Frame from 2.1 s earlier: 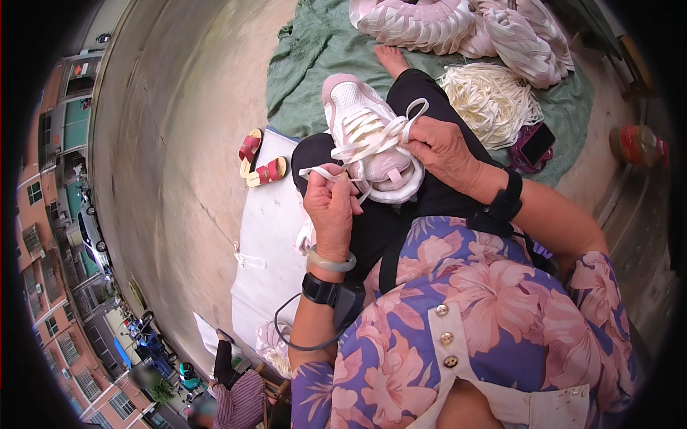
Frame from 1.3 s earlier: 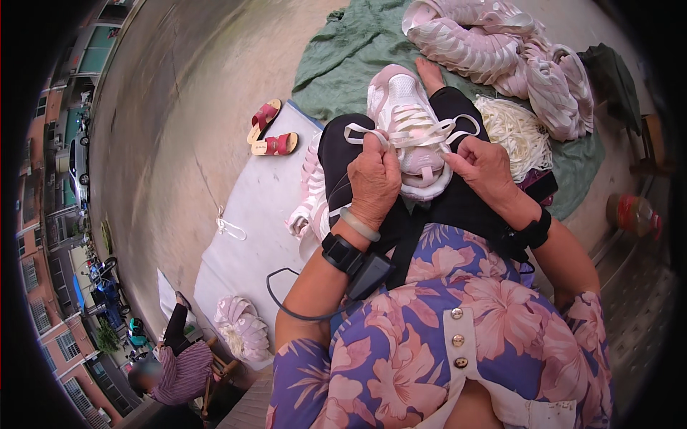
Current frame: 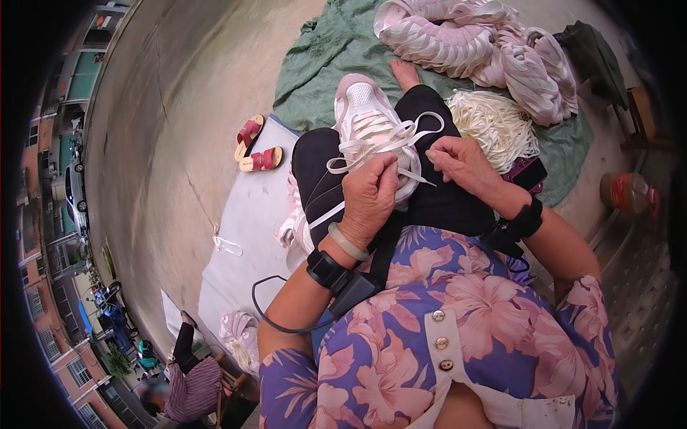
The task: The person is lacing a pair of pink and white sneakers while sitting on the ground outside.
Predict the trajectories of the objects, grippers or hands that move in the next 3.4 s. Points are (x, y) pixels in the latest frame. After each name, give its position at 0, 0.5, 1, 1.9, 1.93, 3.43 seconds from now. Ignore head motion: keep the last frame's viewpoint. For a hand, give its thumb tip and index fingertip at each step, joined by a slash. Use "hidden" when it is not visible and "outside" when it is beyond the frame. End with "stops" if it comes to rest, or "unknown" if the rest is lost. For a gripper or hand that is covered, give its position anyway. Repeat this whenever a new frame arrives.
pink and white sneaker upper: hidden hidden hidden (309, 235) (308, 235) (256, 247)
white shoelace: (386, 142) (384, 143) (380, 149) (414, 129) (409, 130) (405, 138)
left hand: (392, 167)/(394, 159) (389, 155)/(391, 163) (316, 212)/(320, 209) (291, 255)/(285, 246) (288, 253)/(284, 244) (230, 248)/(227, 236)
right hand: (428, 155)/(433, 162) (420, 139)/(418, 155) (432, 134)/(425, 140) (453, 120)/(450, 126) (448, 123)/(445, 129) (266, 233)/(259, 233)

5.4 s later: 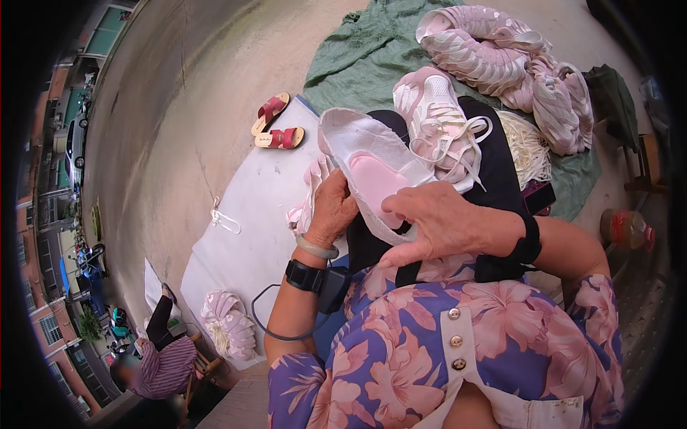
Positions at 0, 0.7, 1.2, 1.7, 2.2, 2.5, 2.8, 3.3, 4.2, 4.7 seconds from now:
pink and white sneaker upper: (372, 172) (404, 170) (425, 145) (420, 135) (412, 133) (399, 147) (388, 163) (386, 174) (432, 129) (418, 130)
white shoelace: hidden hidden hidden hidden hidden hidden hidden (473, 150) (465, 170) (407, 165)
left hand: (368, 184)/(363, 171) (376, 212)/(364, 227) (404, 183)/(391, 200) (406, 150)/(401, 169) (406, 151)/(399, 166) (397, 158)/(392, 172) (393, 162)/(385, 172) (396, 167)/(389, 172) (450, 174)/(455, 173) (424, 138)/(422, 140)
right hand: (391, 246)/(399, 208) (457, 231)/(422, 200) (475, 182)/(464, 150) (457, 152)/(458, 130) (451, 159)/(455, 134) (502, 146)/(500, 148) (497, 162)/(494, 163) (470, 148)/(470, 153) (492, 170)/(497, 170) (463, 142)/(459, 126)

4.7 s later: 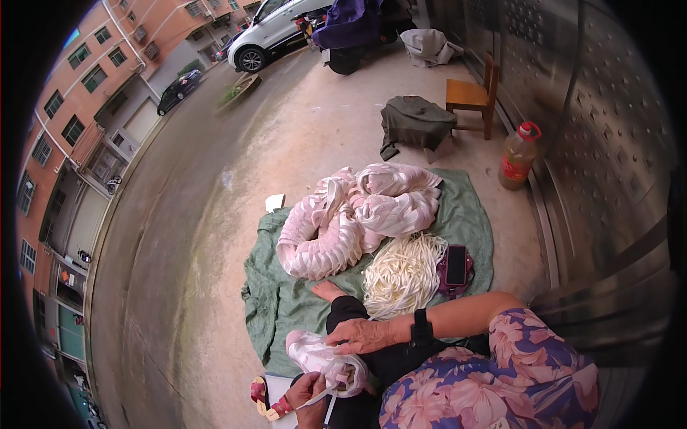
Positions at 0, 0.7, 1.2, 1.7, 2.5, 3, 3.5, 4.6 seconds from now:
white shoelace: (328, 395) (343, 349) (332, 369) (314, 354) (313, 353) (313, 354) (320, 355) (319, 357)
left hand: (321, 376)/(322, 377) (328, 386)/(328, 386) (332, 371)/(328, 369) (312, 361)/(306, 361) (314, 358)/(308, 361) (315, 358)/(309, 361) (322, 362)/(313, 361) (321, 364)/(313, 362)
right hand: (343, 353)/(334, 345) (362, 299)/(367, 297) (337, 370)/(331, 368) (319, 343)/(318, 345) (318, 343)/(317, 344) (319, 347)/(318, 348) (327, 351)/(323, 348) (319, 349)/(323, 346)

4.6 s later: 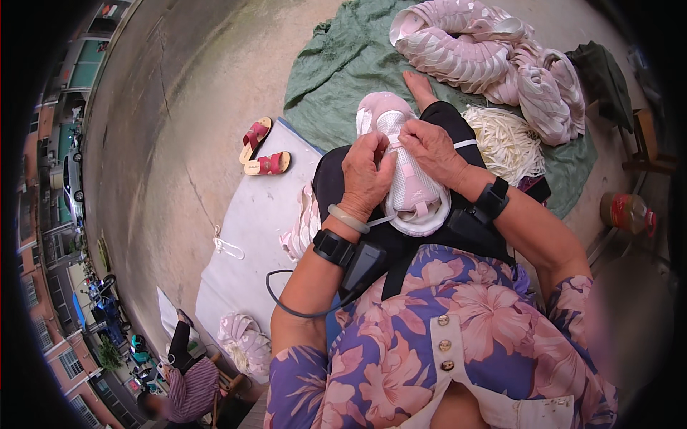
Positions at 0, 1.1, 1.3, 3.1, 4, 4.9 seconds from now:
white shoelace: (394, 147) (373, 152) (388, 147) (390, 136) (394, 146) (390, 146)
left hand: (390, 157)/(383, 148) (242, 216)/(241, 222) (347, 184)/(339, 159) (76, 208)/(83, 212) (378, 156)/(376, 169) (371, 157)/(375, 161)
right hand: (403, 139)/(408, 139) (444, 148)/(432, 134) (446, 148)/(442, 139) (641, 86)/(639, 93) (416, 130)/(415, 137) (410, 146)/(418, 145)

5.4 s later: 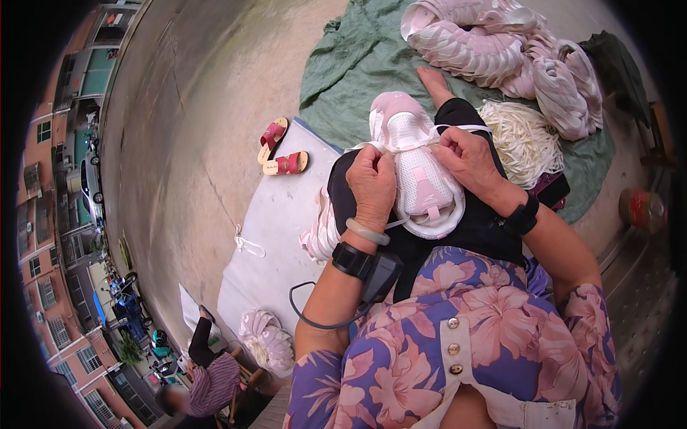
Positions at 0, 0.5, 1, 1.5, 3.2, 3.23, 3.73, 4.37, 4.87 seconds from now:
white shoelace: (408, 147) (403, 149) (394, 153) (398, 159) (421, 149) (421, 149) (406, 152) (410, 153) (424, 150)
left hand: (385, 149)/(387, 156) (392, 152)/(382, 141) (403, 171)/(390, 153) (397, 168)/(396, 161) (391, 151)/(393, 146) (389, 153)/(392, 148) (360, 133)/(361, 125) (385, 164)/(384, 157) (407, 151)/(400, 148)
right hand: (438, 150)/(446, 149) (432, 156)/(426, 151) (407, 165)/(405, 156) (406, 167)/(409, 156) (466, 181)/(464, 162) (462, 181)/(460, 161) (461, 182)/(465, 182) (549, 220)/(550, 211) (422, 177)/(427, 133)

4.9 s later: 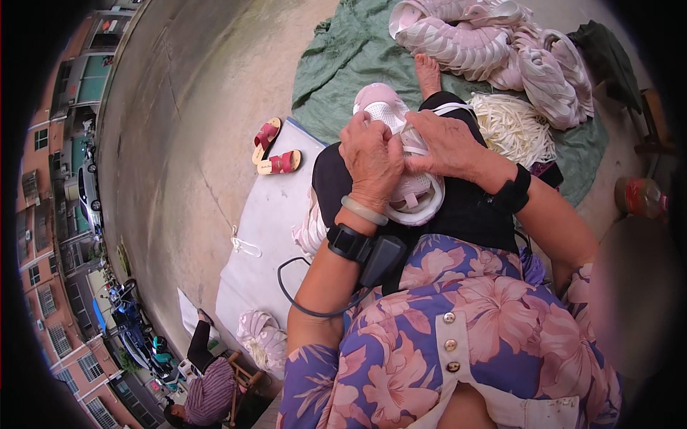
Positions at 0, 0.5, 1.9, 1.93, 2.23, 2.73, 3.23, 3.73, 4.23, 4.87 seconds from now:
pink and white sneaker upper: (401, 153) (405, 152) (409, 154) (409, 155) (409, 154) (408, 154) (406, 155) (407, 157) (408, 155) (418, 157)
white shoelace: (409, 137) (408, 128) (417, 149) (417, 150) (417, 150) (417, 149) (411, 133) (401, 135) (409, 136) (413, 119)
left hand: (392, 139)/(385, 137) (397, 145)/(388, 143) (400, 147)/(395, 138) (400, 147)/(395, 138) (400, 147)/(395, 138) (401, 146)/(396, 138) (396, 142)/(397, 135) (403, 139)/(385, 127) (401, 141)/(391, 128) (408, 139)/(404, 131)
right hand: (408, 163)/(411, 121) (415, 158)/(411, 123) (409, 122)/(408, 119) (408, 122)/(408, 118) (409, 124)/(407, 118) (405, 132)/(409, 126) (415, 146)/(418, 129) (414, 143)/(418, 129) (417, 140)/(422, 133) (421, 136)/(422, 133)

